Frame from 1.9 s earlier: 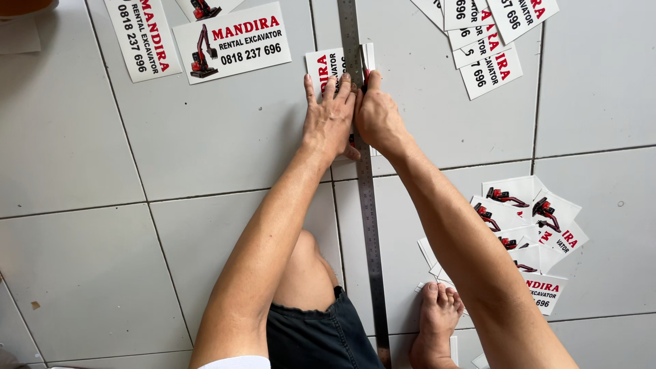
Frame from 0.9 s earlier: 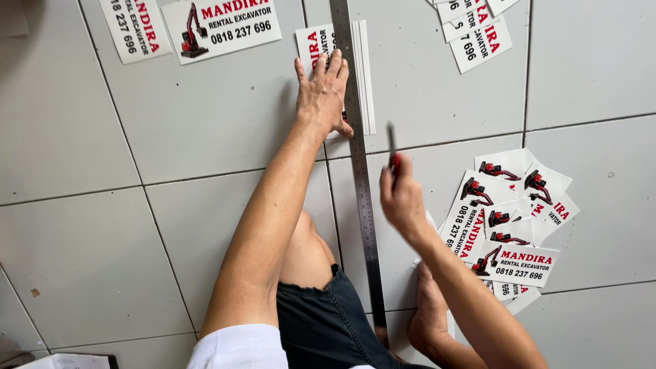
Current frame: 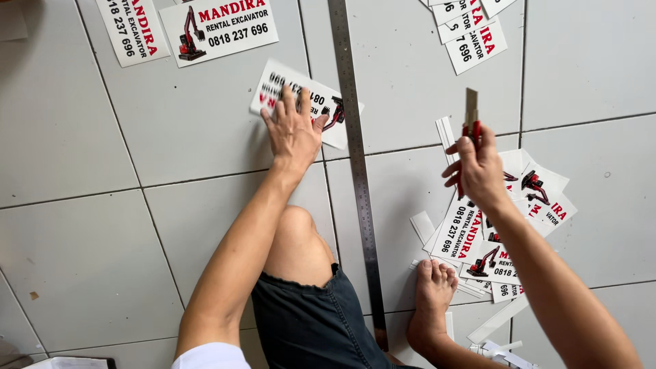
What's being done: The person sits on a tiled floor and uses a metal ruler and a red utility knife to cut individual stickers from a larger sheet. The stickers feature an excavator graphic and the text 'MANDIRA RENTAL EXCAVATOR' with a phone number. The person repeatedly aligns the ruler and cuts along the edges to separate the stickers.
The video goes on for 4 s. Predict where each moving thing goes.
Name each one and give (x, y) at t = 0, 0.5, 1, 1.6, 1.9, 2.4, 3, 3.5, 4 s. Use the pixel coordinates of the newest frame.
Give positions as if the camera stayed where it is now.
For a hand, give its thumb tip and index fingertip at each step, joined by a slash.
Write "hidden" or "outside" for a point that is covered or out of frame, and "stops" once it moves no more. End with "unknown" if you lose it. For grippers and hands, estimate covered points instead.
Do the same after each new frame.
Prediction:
red utility knife: (472, 131) (429, 138) (395, 119) (384, 110) stops
long white paper strips: (451, 156) (447, 141) (449, 155) stops
right hand: (463, 138)/(468, 127) (421, 147)/(426, 129) (372, 122)/(383, 115) (365, 115)/(370, 115) (363, 112)/(370, 115) stops

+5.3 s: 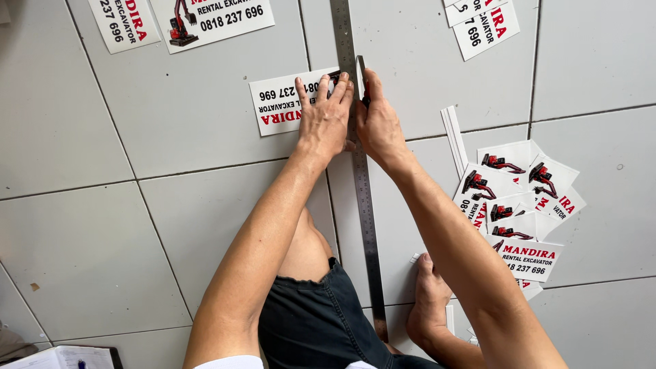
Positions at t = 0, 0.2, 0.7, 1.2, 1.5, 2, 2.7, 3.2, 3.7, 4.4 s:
red utility knife: (364, 90) (359, 91) (366, 142) (390, 122) (378, 104) (360, 89) (375, 178) (414, 120) (428, 144) (478, 149)
white excavator sticker: (305, 100) (305, 101) (306, 101) (306, 102) (305, 102) (304, 102) (304, 102) (300, 103) (252, 106) (250, 94)
left hand: (341, 128)/(354, 84) (336, 126)/(353, 85) (358, 148)/(351, 82) (352, 150)/(350, 84) (352, 149)/(351, 84) (351, 151)/(350, 84) (356, 150)/(350, 82) (352, 148)/(346, 87) (310, 117)/(282, 98) (246, 129)/(245, 107)
right hand: (357, 103)/(366, 67) (354, 106)/(359, 71) (358, 152)/(367, 125) (377, 130)/(391, 99) (369, 118)/(376, 88) (352, 104)/(356, 76) (370, 187)/(375, 162) (398, 125)/(418, 102) (437, 128)/(430, 119) (453, 180)/(463, 163)

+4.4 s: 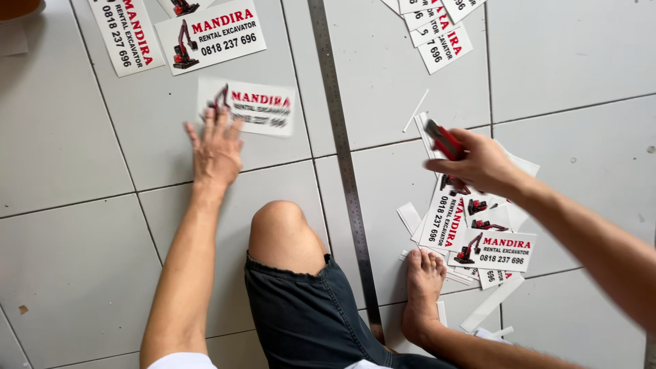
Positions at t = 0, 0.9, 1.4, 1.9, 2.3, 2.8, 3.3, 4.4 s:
red utility knife: (445, 141) (482, 274) (506, 265) (510, 227) (559, 228) (493, 240) (525, 238) (417, 77)
white excavator sticker: (246, 107) (223, 108) stops
white excavator sticker: (493, 250) (493, 250) (493, 250) (501, 250) (499, 245) (477, 238) (485, 230) (396, 98)
long white paper strips: (428, 144) (421, 165) (376, 322) (367, 307) stops
left hand: (242, 140)/(241, 120) (415, 150)/(409, 140) (384, 295)/(385, 273) (392, 256)/(394, 235) (400, 250)/(403, 231) (397, 251)/(399, 233) (401, 250)/(403, 229) (407, 224)/(401, 201)
right hand: (427, 169)/(435, 155) (462, 264)/(466, 258) (478, 262)/(489, 259) (479, 231)/(521, 218) (539, 231)/(547, 228) (461, 251)/(502, 231) (496, 239)/(512, 235) (402, 93)/(415, 87)

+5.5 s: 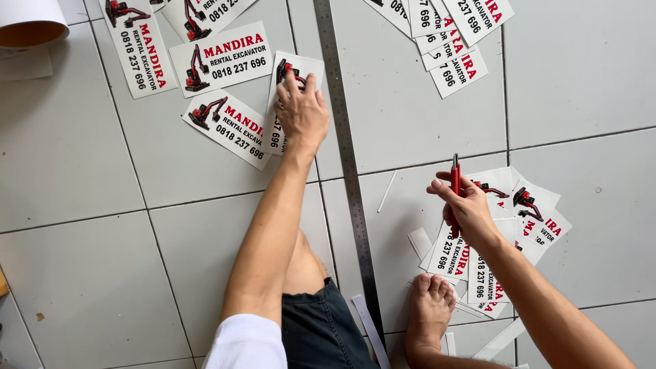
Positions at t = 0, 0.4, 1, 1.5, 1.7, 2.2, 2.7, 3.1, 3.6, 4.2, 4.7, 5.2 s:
red utility knife: (456, 184) (455, 183) (423, 162) (395, 126) (375, 132) (377, 115) (374, 113) stops
white excavator sticker: (293, 104) (304, 104) (304, 117) (297, 120) stops
left hand: (317, 91)/(310, 74) (310, 108)/(319, 97) (329, 134)/(317, 111) (326, 127)/(321, 107) stops
right hand: (435, 180)/(436, 176) (432, 177)/(437, 172) (404, 179)/(418, 141) (383, 148)/(400, 111) (364, 145)/(382, 117) (366, 125)/(375, 111) (353, 124)/(366, 124) (350, 126)/(366, 126) (353, 130)/(368, 129) stops

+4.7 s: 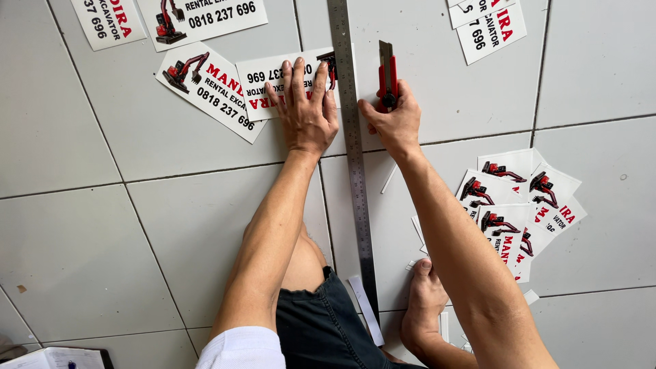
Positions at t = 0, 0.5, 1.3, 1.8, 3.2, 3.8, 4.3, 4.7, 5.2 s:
red utility knife: (387, 78) (388, 78) (387, 78) (384, 78) (364, 158) (438, 148) (439, 141) (538, 137) (502, 182)
white excavator sticker: (292, 83) (293, 83) (293, 83) (296, 84) (296, 83) (294, 93) (201, 79) (193, 77) (193, 77)
white excavator sticker: (470, 206) (470, 206) (470, 206) (470, 206) (470, 206) (470, 206) (470, 206) (470, 206) (464, 218)
left hand: (328, 92)/(325, 64) (332, 91)/(325, 64) (332, 96)/(337, 67) (349, 114)/(343, 64) (351, 132)/(342, 65) (348, 128)/(338, 70) (272, 99)/(239, 72) (374, 199)/(358, 162) (382, 228)/(377, 195)
right hand: (362, 104)/(382, 100) (363, 104)/(383, 100) (362, 103)/(381, 98) (376, 94)/(391, 65) (364, 174)/(371, 139) (431, 147)/(463, 129) (429, 144)/(460, 123) (515, 149)/(530, 147) (478, 206)/(500, 173)

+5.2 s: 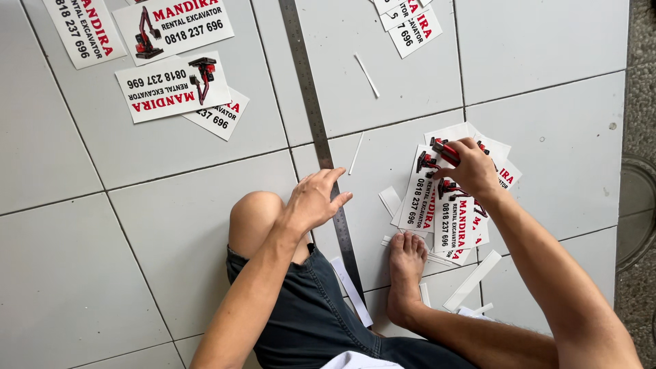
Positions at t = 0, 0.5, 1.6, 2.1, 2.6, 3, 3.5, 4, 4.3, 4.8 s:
red utility knife: (447, 154) (489, 141) (411, 106) (380, 116) (352, 88) (343, 73) stops
white excavator sticker: (422, 190) (431, 169) (248, 46) (261, 62) (268, 77) (265, 79) stops
left hand: (349, 194)/(343, 169) (358, 191)/(353, 167) (259, 36)/(234, 3) (285, 78)/(286, 65) (299, 86)/(287, 73) (291, 89)/(286, 65) stops
right hand: (431, 178)/(444, 147) (466, 166)/(476, 164) (385, 107)/(389, 104) (369, 123)/(377, 106) (341, 95)/(355, 79) (322, 84)/(339, 70) (316, 82)/(333, 79) (319, 88)/(334, 79) stops

